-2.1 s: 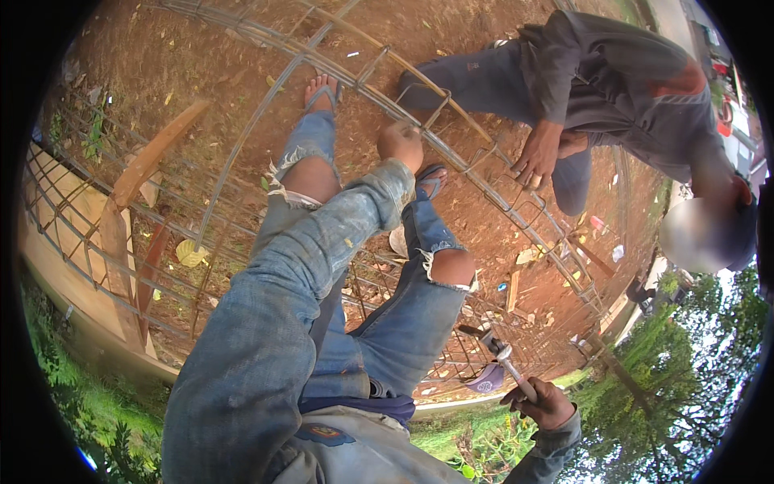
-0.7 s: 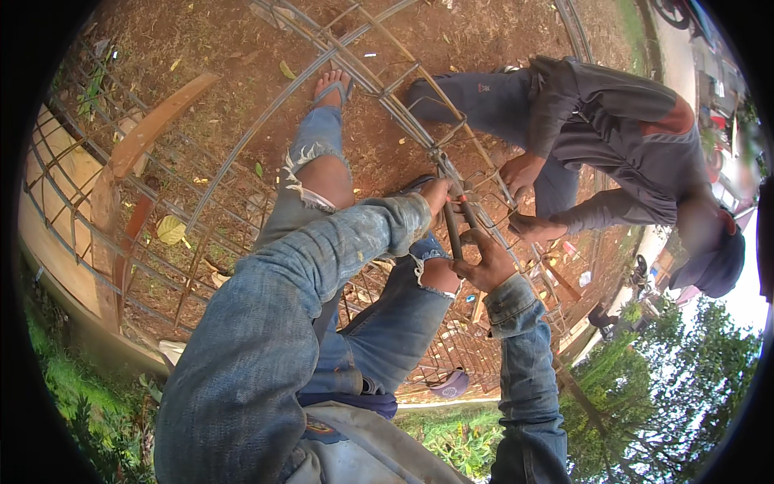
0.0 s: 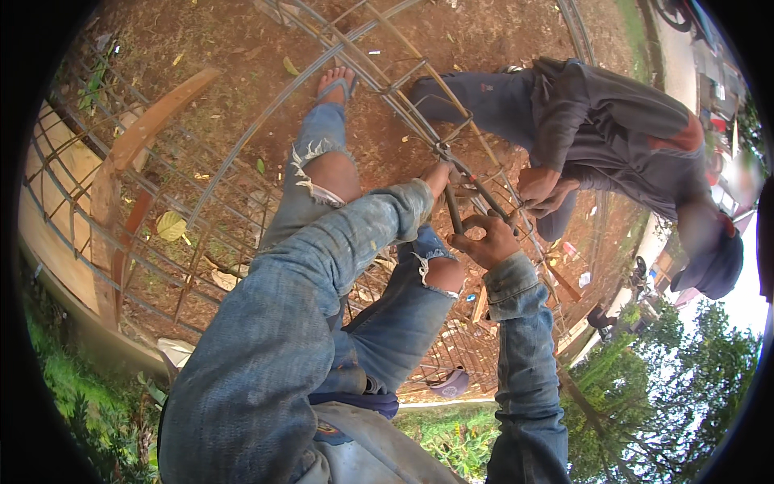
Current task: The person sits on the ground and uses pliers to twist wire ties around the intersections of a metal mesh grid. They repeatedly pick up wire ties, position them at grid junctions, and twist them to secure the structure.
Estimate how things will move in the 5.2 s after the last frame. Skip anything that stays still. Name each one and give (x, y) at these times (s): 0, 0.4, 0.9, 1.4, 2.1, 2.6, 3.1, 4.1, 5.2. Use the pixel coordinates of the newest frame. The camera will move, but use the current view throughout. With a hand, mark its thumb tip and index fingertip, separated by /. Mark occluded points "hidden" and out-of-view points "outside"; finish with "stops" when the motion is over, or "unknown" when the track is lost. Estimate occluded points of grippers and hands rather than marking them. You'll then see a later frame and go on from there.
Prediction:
metal pliers with orange-trimmed handles: (462, 186) (459, 186) (446, 190) (435, 197) (429, 193) (470, 182) (474, 181) (435, 184) (396, 152)
left hand: (453, 168)/(462, 171) (452, 159)/(461, 169) (458, 166)/(447, 176) (457, 175)/(449, 182) (456, 191)/(442, 190) (477, 194)/(469, 199) (473, 192)/(459, 189) (443, 149)/(425, 178) (408, 164)/(385, 136)
right hand: (454, 243)/(462, 230) (457, 218)/(470, 216) (457, 221)/(433, 212) (424, 248)/(431, 231) (405, 235)/(420, 223) (493, 227)/(487, 213) (501, 221)/(494, 212) (420, 213)/(402, 188) (388, 158)/(366, 140)

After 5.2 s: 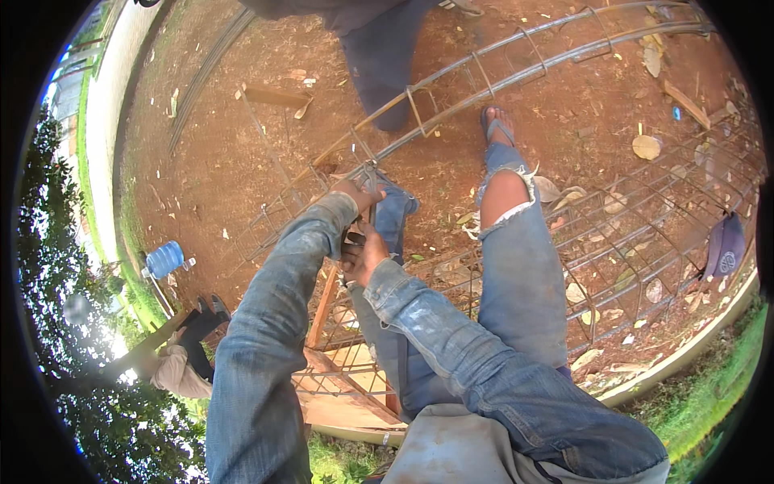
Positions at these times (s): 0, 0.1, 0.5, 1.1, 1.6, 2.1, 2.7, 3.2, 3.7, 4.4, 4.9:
metal pliers with orange-trimmed handles: (369, 206) (366, 206) (368, 206) (377, 210) (387, 202) (372, 212) (376, 211) (393, 209) (394, 217) (553, 269) (683, 269)
left hand: (384, 196)/(365, 204) (377, 186)/(377, 203) (393, 200)/(367, 199) (394, 196)/(388, 194) (402, 191)/(382, 194) (384, 184)/(391, 193) (361, 192)/(366, 203) (397, 186)/(392, 190) (357, 168)/(360, 167) (403, 225)/(409, 219) (418, 225)/(419, 222)
right hand: (359, 224)/(343, 234) (363, 223)/(343, 235) (351, 246)/(345, 243) (380, 231)/(363, 236) (381, 243)/(382, 239) (372, 227)/(353, 238) (382, 228)/(363, 236) (393, 215)/(389, 226) (386, 254)/(384, 252) (543, 346)/(540, 304) (664, 293)/(682, 284)

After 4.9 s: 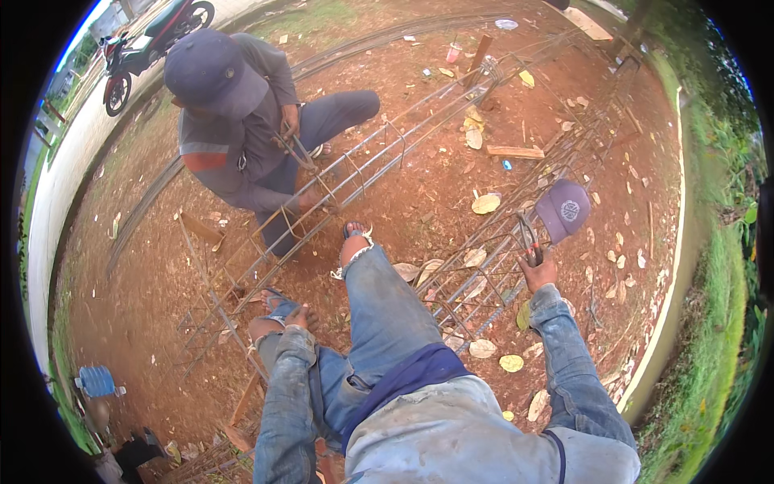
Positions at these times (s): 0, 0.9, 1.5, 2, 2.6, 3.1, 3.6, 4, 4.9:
small coil of tie wire: hidden hidden hidden hidden hidden hidden hidden (495, 144) (386, 253)
left hand: (309, 304)/(312, 305) (369, 302)/(361, 304) (312, 282)/(317, 284) (326, 318)/(328, 327) (285, 266)/(283, 271) (444, 183)/(437, 186) (489, 139)/(490, 134) (499, 149)/(500, 146) (379, 261)/(364, 245)
right hand: (522, 264)/(537, 248) (465, 272)/(465, 270) (450, 280)/(455, 276) (441, 309)/(446, 305) (465, 231)/(470, 232) (567, 206)/(577, 207) (573, 204)/(576, 214) (570, 201)/(573, 208) (404, 229)/(393, 257)

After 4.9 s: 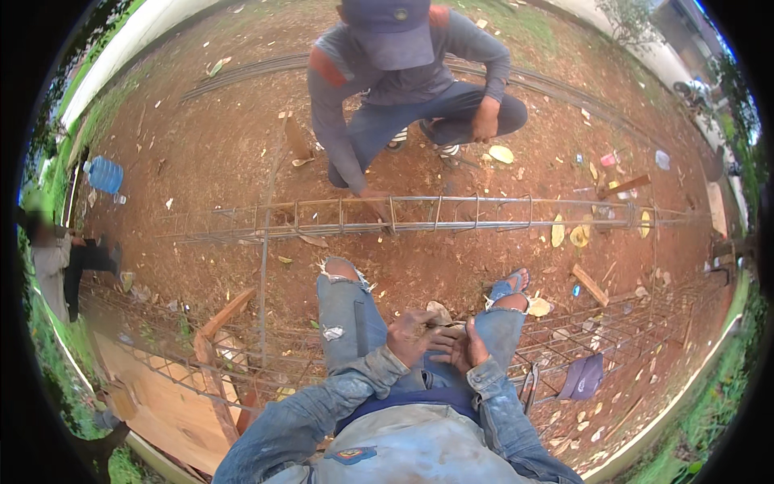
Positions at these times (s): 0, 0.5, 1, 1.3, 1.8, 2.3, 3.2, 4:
small coil of tie wire: (445, 329) (479, 341) (467, 331) (488, 351) (467, 345) (425, 370) (427, 364) (440, 370)
left hand: (436, 334)/(437, 315) (423, 390)/(424, 371) (394, 411)/(389, 401) (391, 394)/(384, 393) (410, 350)/(403, 338) (410, 343)/(413, 338) (402, 332)/(407, 336) (421, 357)/(416, 354)
right hand: (473, 320)/(446, 329) (492, 324)/(482, 318) (475, 314)/(466, 309) (500, 332)/(490, 326) (475, 327)/(462, 322) (434, 350)/(408, 350) (438, 347)/(423, 338) (451, 353)/(425, 348)

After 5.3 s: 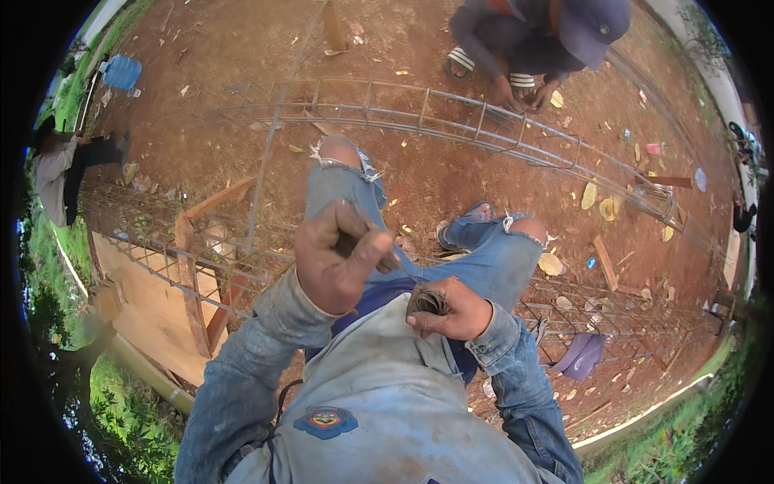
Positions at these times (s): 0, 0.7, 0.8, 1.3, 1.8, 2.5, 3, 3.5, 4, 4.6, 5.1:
small coil of tie wire: (427, 304) (421, 274) (414, 272) (409, 237) (382, 318) (417, 239) (431, 242) (424, 217) (435, 229) (434, 199) (432, 148)
left hand: (387, 236)/(366, 243) (385, 246)/(368, 239) (381, 248)/(363, 239) (368, 165)/(370, 161) (306, 254)/(322, 251) (413, 151)/(420, 140) (408, 137)/(406, 114) (421, 149)/(421, 136) (409, 140)/(407, 121) (413, 129)/(412, 121) (422, 123)/(407, 133)
right hand: (412, 325)/(412, 318) (416, 275)/(402, 275) (409, 270)/(396, 271) (410, 243)/(406, 231) (400, 322)/(371, 339) (420, 230)/(403, 227) (430, 218)/(425, 216) (424, 201)/(422, 201) (433, 217)/(431, 214) (431, 189)/(432, 189) (427, 140)/(430, 133)

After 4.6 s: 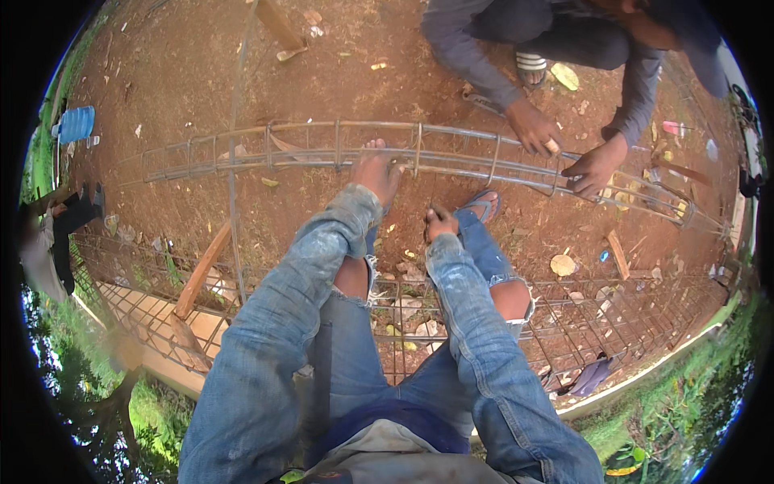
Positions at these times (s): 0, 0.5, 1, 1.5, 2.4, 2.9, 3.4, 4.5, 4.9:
small coil of tie wire: (432, 223) (423, 181) (409, 190) (413, 185) (410, 183) (415, 185) (411, 181) (420, 189) (403, 199)
left hand: (396, 170)/(393, 155) (406, 151)/(389, 161) (414, 160)/(391, 168) (399, 186)/(393, 167) (395, 174)/(394, 158) (412, 153)/(406, 149) (397, 163)/(396, 157) (408, 182)/(397, 171) (402, 175)/(397, 174)
right hand: (426, 213)/(427, 210) (416, 170)/(418, 159) (405, 183)/(410, 171) (406, 179)/(410, 173) (408, 179)/(409, 173) (408, 180)/(410, 175) (403, 179)/(404, 172) (418, 185)/(418, 182) (408, 177)/(403, 186)

